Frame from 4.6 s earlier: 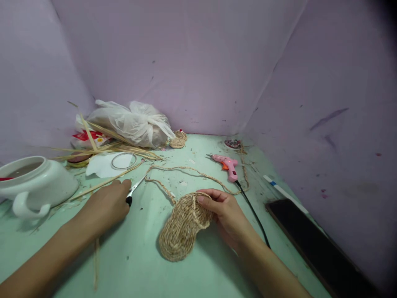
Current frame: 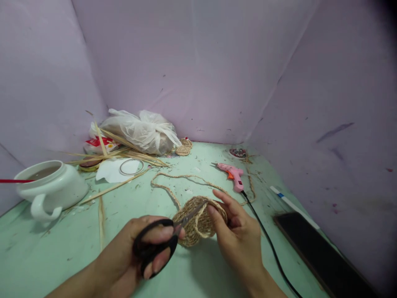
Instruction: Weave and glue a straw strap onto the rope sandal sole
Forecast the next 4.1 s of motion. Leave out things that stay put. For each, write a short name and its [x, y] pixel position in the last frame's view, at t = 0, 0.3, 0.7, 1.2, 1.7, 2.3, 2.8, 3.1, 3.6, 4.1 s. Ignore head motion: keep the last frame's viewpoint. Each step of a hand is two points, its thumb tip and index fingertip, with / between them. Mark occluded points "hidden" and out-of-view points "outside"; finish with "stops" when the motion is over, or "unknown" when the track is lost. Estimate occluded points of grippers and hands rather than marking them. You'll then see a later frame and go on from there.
black-handled scissors: [174, 230] [149, 212] [132, 193] [129, 197] stops
woven rope sandal sole with strap: [195, 221] [196, 223] [188, 251] [189, 261] [173, 253] [163, 287] [167, 284] [170, 290] [174, 291] [180, 259]
left hand: [178, 231]/[182, 240] [143, 209]/[149, 198] [138, 194]/[140, 196] [179, 253]/[177, 271] [165, 276]/[189, 256] [182, 246]/[181, 252] [177, 241]/[180, 238] [172, 244]/[181, 243] [175, 239]/[175, 244] [173, 223]/[171, 224]
right hand: [209, 208]/[209, 194] [208, 203]/[209, 200] [199, 216]/[199, 215] [192, 241]/[188, 240] [190, 288]/[185, 271] [183, 239]/[186, 235] [181, 240]/[187, 235] [180, 241]/[185, 240] [183, 240]/[182, 237] [192, 232]/[190, 214]

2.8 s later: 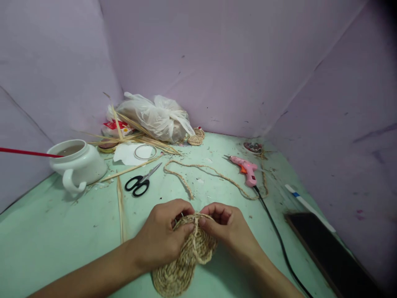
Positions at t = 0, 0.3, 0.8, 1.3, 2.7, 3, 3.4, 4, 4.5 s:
woven rope sandal sole with strap: [182, 258] [185, 263] [188, 264] [192, 239] [198, 232] [198, 233] [195, 232] [195, 236] [189, 240]
left hand: [191, 224]/[194, 221] [187, 226]/[195, 226] [189, 222]/[189, 226] [186, 207]/[184, 208] [190, 209]/[189, 202] [191, 209]/[190, 203] [185, 208]/[189, 203] [191, 210]/[187, 204] [191, 213]/[186, 208]
right hand: [196, 224]/[200, 220] [195, 224]/[199, 224] [196, 223]/[195, 221] [205, 218]/[203, 201] [204, 208]/[207, 198] [204, 209]/[206, 199] [203, 207]/[208, 199] [225, 202]/[223, 188] [201, 209]/[204, 187]

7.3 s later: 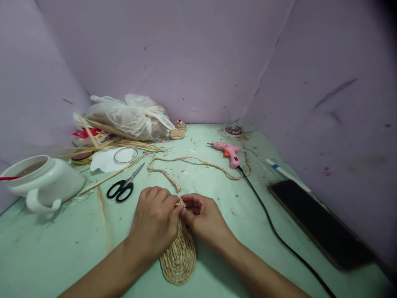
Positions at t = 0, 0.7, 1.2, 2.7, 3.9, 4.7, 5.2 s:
woven rope sandal sole with strap: [179, 244] [179, 246] [179, 246] [179, 223] [184, 232] [180, 231] [182, 226]
left hand: [178, 204]/[180, 207] [176, 205]/[180, 210] [175, 203]/[178, 212] [170, 202]/[173, 194] [169, 199]/[171, 198] [180, 253]/[186, 234] [184, 248]/[180, 240]
right hand: [179, 211]/[177, 200] [184, 214]/[177, 200] [184, 214]/[177, 200] [189, 192]/[188, 194] [180, 204]/[185, 185] [195, 221]/[203, 200] [197, 220]/[204, 198]

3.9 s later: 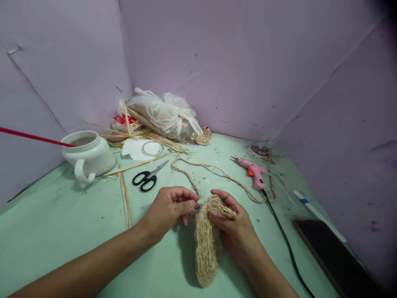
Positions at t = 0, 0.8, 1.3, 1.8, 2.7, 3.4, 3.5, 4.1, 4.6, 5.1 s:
woven rope sandal sole with strap: [208, 240] [212, 239] [213, 235] [213, 221] [204, 252] [205, 253] [206, 261] [206, 265] [205, 266] [206, 257]
left hand: [201, 203]/[200, 202] [211, 262]/[225, 246] [214, 258]/[215, 249] [205, 234]/[213, 232] [198, 216]/[199, 220] [194, 214]/[196, 218] [195, 218]/[197, 221] [195, 218]/[197, 223] [195, 220]/[197, 226] [193, 220]/[194, 224]
right hand: [209, 211]/[212, 193] [230, 234]/[235, 214] [231, 233]/[235, 212] [222, 224]/[229, 205] [204, 221]/[210, 200] [205, 217]/[207, 204] [205, 219]/[204, 212] [204, 222]/[203, 221] [203, 222]/[202, 217] [202, 227]/[203, 203]

